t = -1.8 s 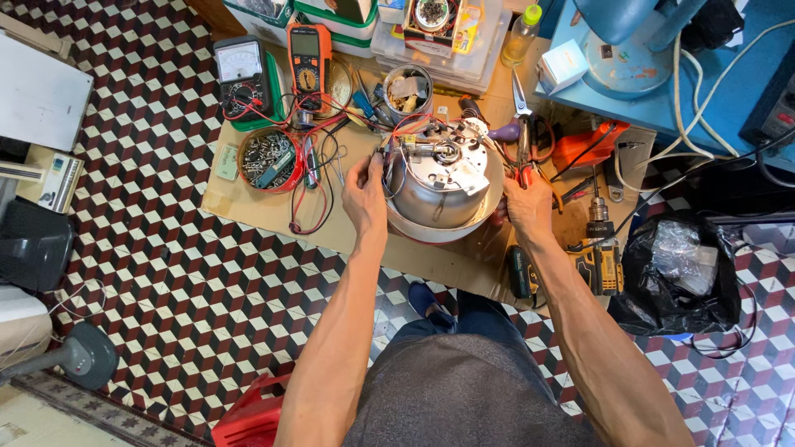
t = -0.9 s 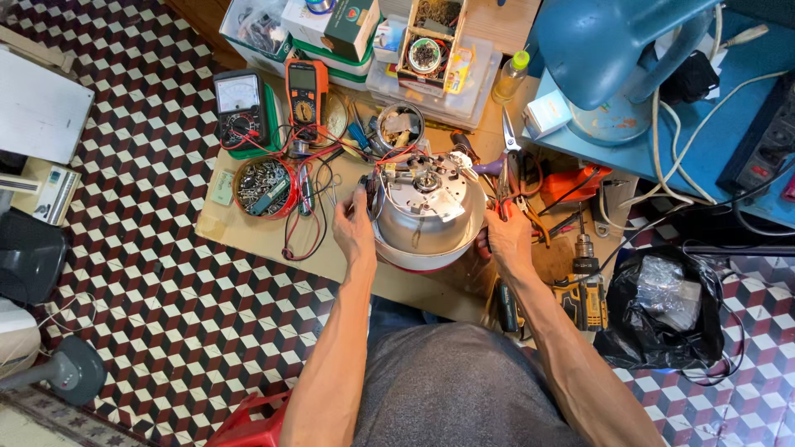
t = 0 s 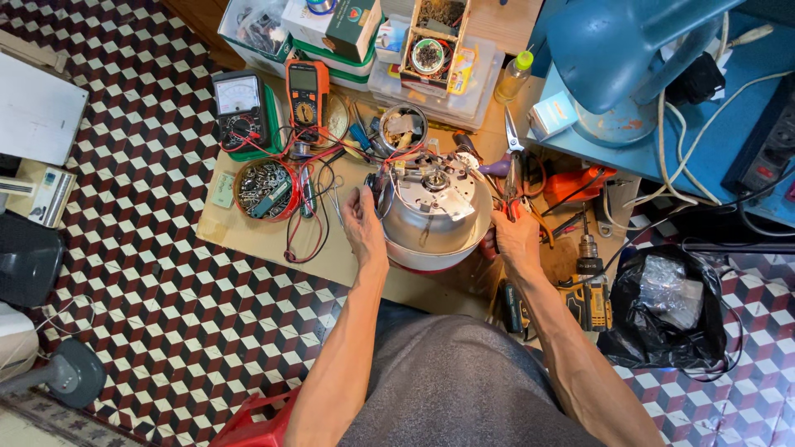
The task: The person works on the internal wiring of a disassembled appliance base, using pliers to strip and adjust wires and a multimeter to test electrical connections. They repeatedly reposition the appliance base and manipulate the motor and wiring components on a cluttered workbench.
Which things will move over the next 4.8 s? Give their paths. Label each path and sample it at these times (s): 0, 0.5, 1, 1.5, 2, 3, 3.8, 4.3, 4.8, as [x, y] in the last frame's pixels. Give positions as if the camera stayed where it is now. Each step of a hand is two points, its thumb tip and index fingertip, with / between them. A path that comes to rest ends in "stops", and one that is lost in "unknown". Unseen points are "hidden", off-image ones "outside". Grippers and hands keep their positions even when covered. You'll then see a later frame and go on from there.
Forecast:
red and grey handled needle-nose pliers: [512, 199] [511, 196] [511, 196] [511, 198] [506, 194] [500, 188] [500, 187] [502, 213] [509, 212]
left hand: [364, 191]/[358, 191] [381, 200]/[368, 187] [375, 212]/[364, 186] [372, 217]/[366, 187] [371, 215]/[357, 183] [360, 212]/[357, 193] [359, 203]/[357, 183] [364, 228]/[362, 204] [378, 230]/[371, 204]
right hand: [490, 209]/[489, 211] [492, 212]/[489, 209] [494, 211]/[491, 208] [490, 215]/[488, 216] [490, 211]/[488, 212] [487, 206]/[484, 207] [490, 204]/[488, 202] [486, 225]/[486, 231] [497, 230]/[495, 227]

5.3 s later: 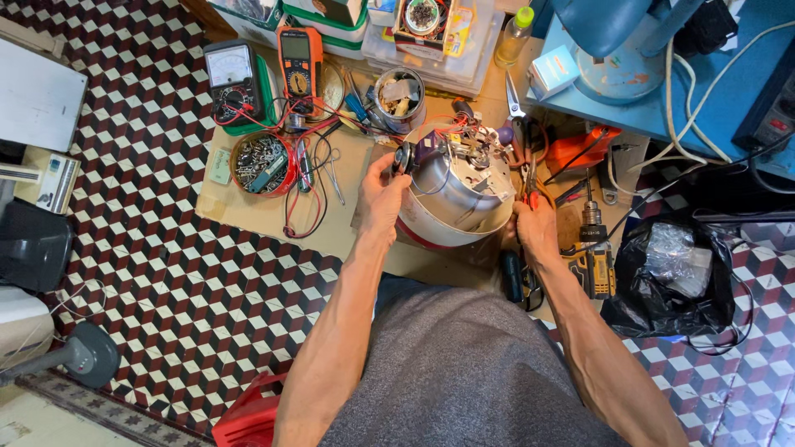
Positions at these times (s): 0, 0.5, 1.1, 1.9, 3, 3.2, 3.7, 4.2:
left hand: [406, 178]/[396, 155] [407, 196]/[397, 172] [405, 206]/[396, 184] [397, 210]/[388, 188] [406, 212]/[391, 198] [406, 212]/[388, 196] [407, 218]/[384, 201] [407, 222]/[385, 207]
right hand: [515, 202]/[512, 204] [519, 194]/[515, 181] [500, 201]/[503, 184] [495, 210]/[496, 191] [498, 177]/[490, 160] [492, 180]/[485, 164] [482, 191]/[484, 169] [482, 193]/[484, 170]

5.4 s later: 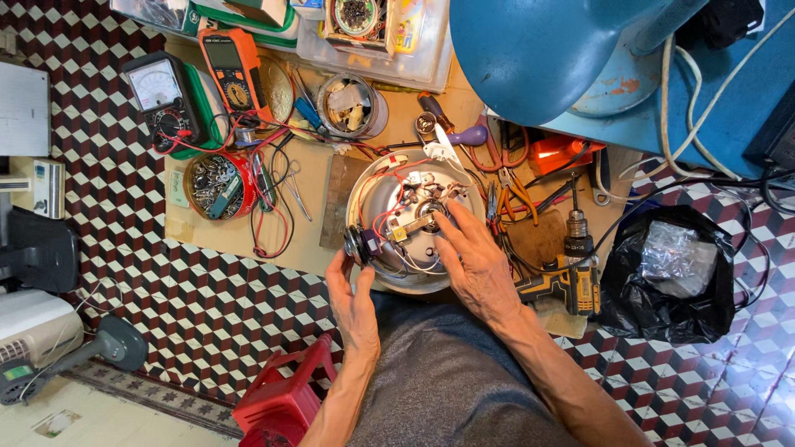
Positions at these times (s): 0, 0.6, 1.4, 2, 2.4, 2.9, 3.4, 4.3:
round metal rice cooker base: [415, 220] [422, 223] [434, 223] [421, 211] [415, 218] [414, 222] [413, 218] [398, 235]
red and grey handled needle-nose pliers: hidden hidden [502, 209] [502, 209] [557, 241] [496, 292] [495, 265] [458, 327]
left hand: [368, 269]/[348, 248] [363, 269]/[345, 244] [441, 260]/[408, 192] [428, 240]/[373, 185] [358, 144]/[352, 158] [403, 127]/[413, 130] [373, 160]/[383, 151] [358, 177]/[361, 159]
right hand: [440, 245]/[440, 215] [489, 224]/[488, 211] [488, 216]/[506, 213] [488, 217]/[509, 202] [551, 259]/[537, 237] [478, 287]/[467, 281] [483, 256]/[474, 262] [433, 334]/[429, 319]

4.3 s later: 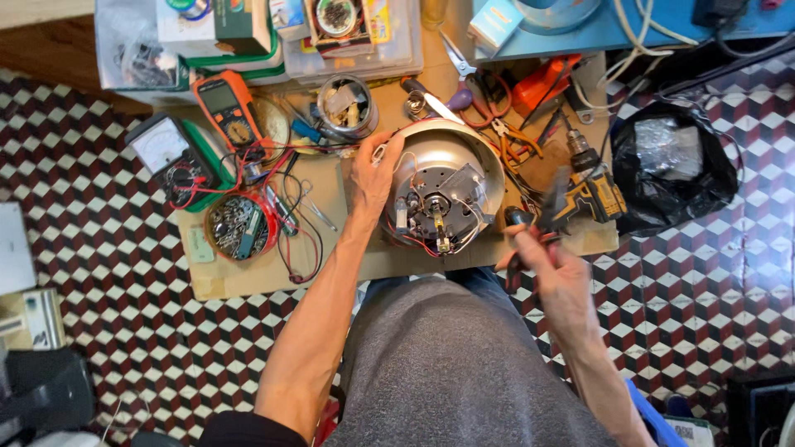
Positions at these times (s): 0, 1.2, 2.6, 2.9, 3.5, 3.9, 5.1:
red and grey handled needle-nose pliers: [544, 230] [444, 251] [442, 248] [441, 246] stops
left hand: [398, 138]/[388, 130] [421, 212]/[395, 155] [398, 146]/[391, 128] [396, 142]/[400, 131] [417, 148]/[412, 123] [423, 157]/[408, 122] [413, 148]/[407, 126]
right hand: [527, 241]/[512, 238] [442, 259]/[428, 264] [441, 262]/[425, 269] [437, 260]/[422, 268] [434, 252]/[425, 267] [428, 251]/[423, 269] [425, 256]/[414, 268]

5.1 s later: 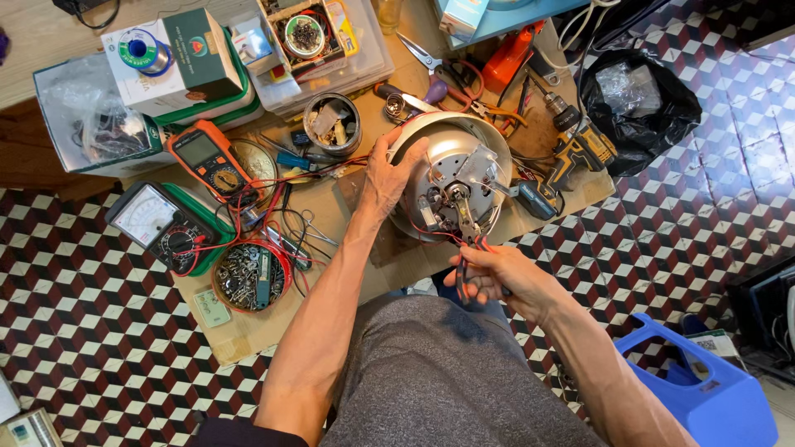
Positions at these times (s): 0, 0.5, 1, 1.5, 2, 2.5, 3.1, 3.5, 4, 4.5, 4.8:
red and grey handled needle-nose pliers: [471, 235] [475, 228] [473, 225] [472, 226] [472, 225] [475, 229] [471, 233] [470, 232] [469, 231] [470, 238] [489, 243]
left hand: [422, 146]/[400, 132] [423, 150]/[401, 132] [427, 160]/[401, 129] [438, 166]/[399, 127] [439, 166]/[399, 128] [435, 166]/[397, 130] [434, 167]/[397, 132] [433, 168]/[397, 133] [433, 169]/[399, 132] [424, 167]/[389, 136] [397, 164]/[364, 145]
right hand: [467, 247]/[456, 264] [475, 234]/[467, 253] [475, 236]/[468, 254] [473, 238]/[480, 256] [472, 238]/[479, 255] [476, 245]/[470, 262] [474, 248]/[464, 266] [473, 246]/[463, 265] [475, 243]/[462, 265] [474, 248]/[454, 269] [486, 252]/[466, 268]

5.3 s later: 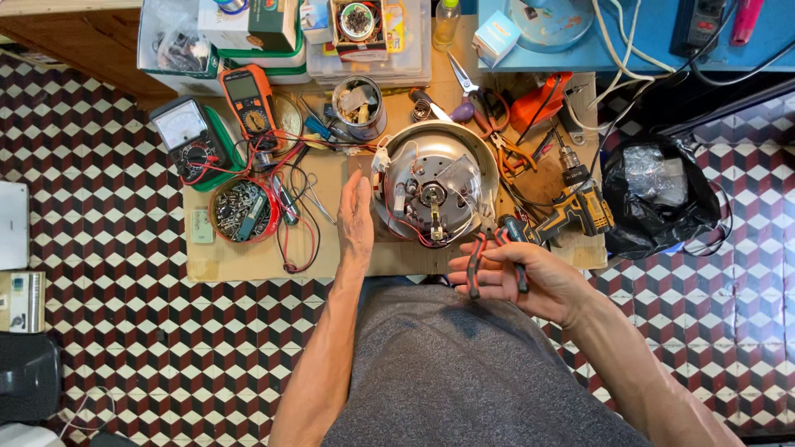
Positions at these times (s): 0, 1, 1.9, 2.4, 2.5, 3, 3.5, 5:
red and grey handled needle-nose pliers: [489, 238] [498, 237] [456, 253] [440, 236] [438, 233] [437, 229] stops
left hand: [361, 183]/[358, 171] [375, 220]/[382, 231] [365, 190]/[366, 184] [408, 137]/[395, 120] [414, 139]/[400, 122] [416, 140]/[408, 133] [414, 138]/[409, 135] [423, 136]/[416, 130]
right hand: [489, 249]/[466, 248] [494, 244]/[481, 239] [455, 263]/[442, 266] [442, 245]/[427, 255] [442, 241]/[425, 251] [444, 234]/[425, 241] [445, 234]/[426, 242] [433, 231]/[432, 244]

